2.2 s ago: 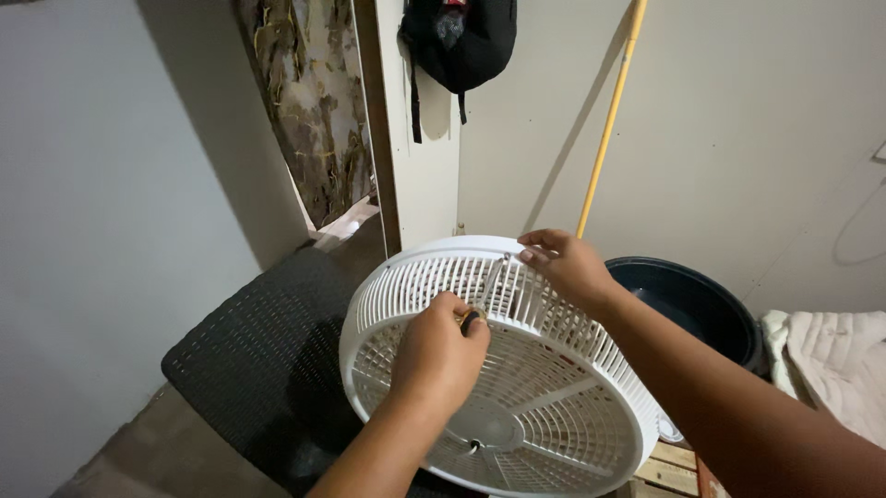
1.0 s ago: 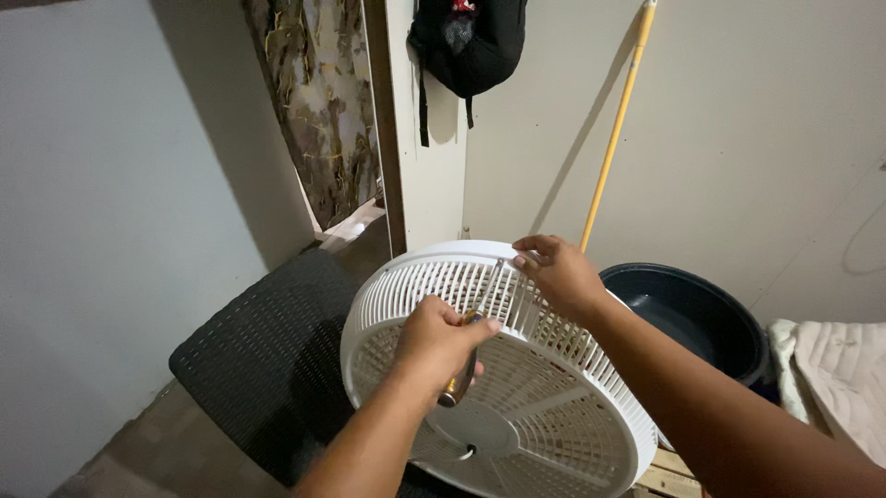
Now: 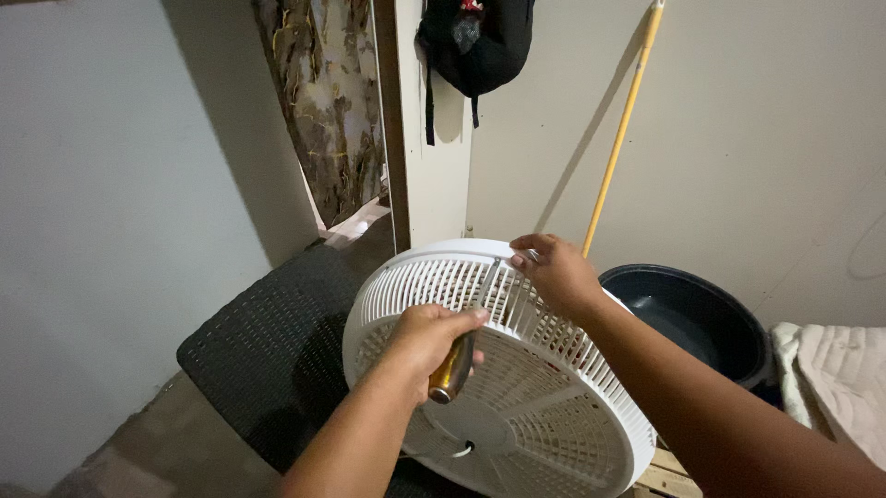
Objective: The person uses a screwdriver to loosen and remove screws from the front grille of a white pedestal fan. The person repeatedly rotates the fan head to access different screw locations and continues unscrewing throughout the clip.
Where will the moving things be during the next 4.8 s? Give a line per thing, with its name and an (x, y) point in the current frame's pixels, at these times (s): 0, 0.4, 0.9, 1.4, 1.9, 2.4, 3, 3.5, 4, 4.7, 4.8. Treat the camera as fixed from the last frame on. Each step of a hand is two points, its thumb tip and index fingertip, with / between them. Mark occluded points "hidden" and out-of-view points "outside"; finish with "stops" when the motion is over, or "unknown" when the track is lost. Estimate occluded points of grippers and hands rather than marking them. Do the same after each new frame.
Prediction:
white fan head with grille: (496, 375) (498, 375) (495, 378) (493, 377) (492, 371) (487, 369) (486, 366) (485, 369) (484, 360) (464, 350) (467, 349)
yellow and black screwdriver: (468, 332) (470, 335) (463, 335) (449, 267) (462, 239) (469, 235) (468, 236) (460, 234) (441, 225) (422, 220) (426, 218)
small metal screw: (498, 260) (499, 260) (495, 263) (495, 263) hidden hidden hidden (660, 312) hidden hidden hidden
left hand: (481, 313)/(471, 332) (491, 314)/(465, 325) (465, 302)/(464, 321) (468, 277)/(454, 266) (481, 256)/(466, 248) (490, 253)/(476, 248) (489, 253)/(474, 246) (479, 250)/(466, 243) (460, 241)/(453, 237) (448, 234)/(436, 232) (449, 234)/(435, 229)
right hand: (511, 256)/(517, 246) (512, 259)/(517, 247) (511, 262)/(515, 251) (509, 258)/(510, 251) (516, 258)/(516, 250) (512, 265)/(516, 261) (520, 258)/(521, 256) (680, 313)/(670, 307) outside outside outside

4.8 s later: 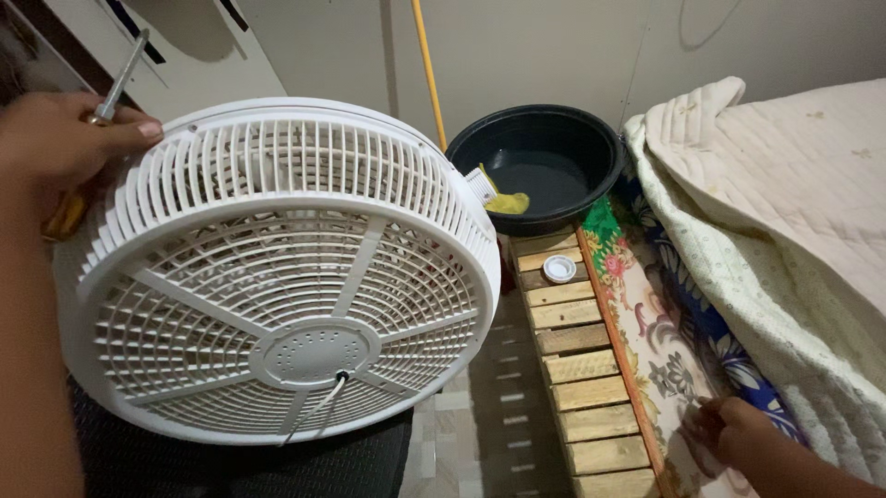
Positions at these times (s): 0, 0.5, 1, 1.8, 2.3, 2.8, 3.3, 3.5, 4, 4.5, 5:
white fan head with grille: (280, 273) (298, 275) (299, 280) (283, 303) (270, 297) (258, 293) (264, 293) (263, 296) (258, 298) (232, 299) (273, 294)
yellow and black screwdriver: (98, 122) (123, 129) (148, 143) (183, 155) (66, 252) (57, 244) (68, 227) (71, 228) (73, 255) (91, 172) (129, 201)
left hand: (153, 134)/(139, 136) (162, 141)/(168, 148) (191, 152)/(182, 143) (213, 172)/(191, 156) (103, 254)/(118, 243) (68, 214)/(82, 221) (107, 237)/(125, 211) (105, 239)/(122, 218) (89, 258)/(98, 245) (111, 181)/(111, 165) (157, 205)/(123, 188)
right hand: (700, 398)/(694, 398) (693, 359)/(691, 359) (584, 233)/(573, 229) (218, 167)/(245, 133) (245, 150)/(300, 126) (226, 140)/(267, 120) (242, 145)/(291, 133) (270, 158)/(319, 139) (270, 167)/(320, 145) (281, 152)/(323, 149) (252, 152)/(284, 135)

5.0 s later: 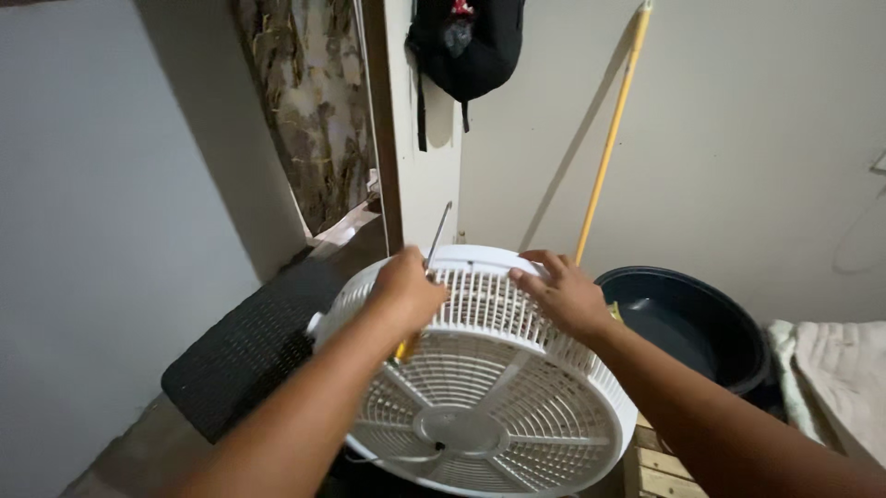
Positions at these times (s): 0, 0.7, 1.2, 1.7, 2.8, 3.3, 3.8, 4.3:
white fan head with grille: (478, 373) (477, 377) (475, 377) (471, 376) (464, 372) stops
yellow and black screwdriver: (424, 277) (455, 315) (465, 324) (471, 335) (471, 336) (474, 332) (470, 334) (459, 335)
left hand: (441, 287)/(421, 266) (465, 325)/(453, 307) (480, 329)/(454, 318) (470, 313)/(479, 333) (482, 352)/(462, 350) (489, 346)/(463, 335) (488, 350)/(458, 348) (476, 343)/(448, 348)
right hand: (513, 275)/(523, 263) (492, 274)/(502, 250) (497, 280)/(505, 254) (485, 280)/(511, 263) (483, 279)/(511, 264) (484, 277)/(511, 266) (479, 279)/(507, 263) (475, 278)/(504, 263)

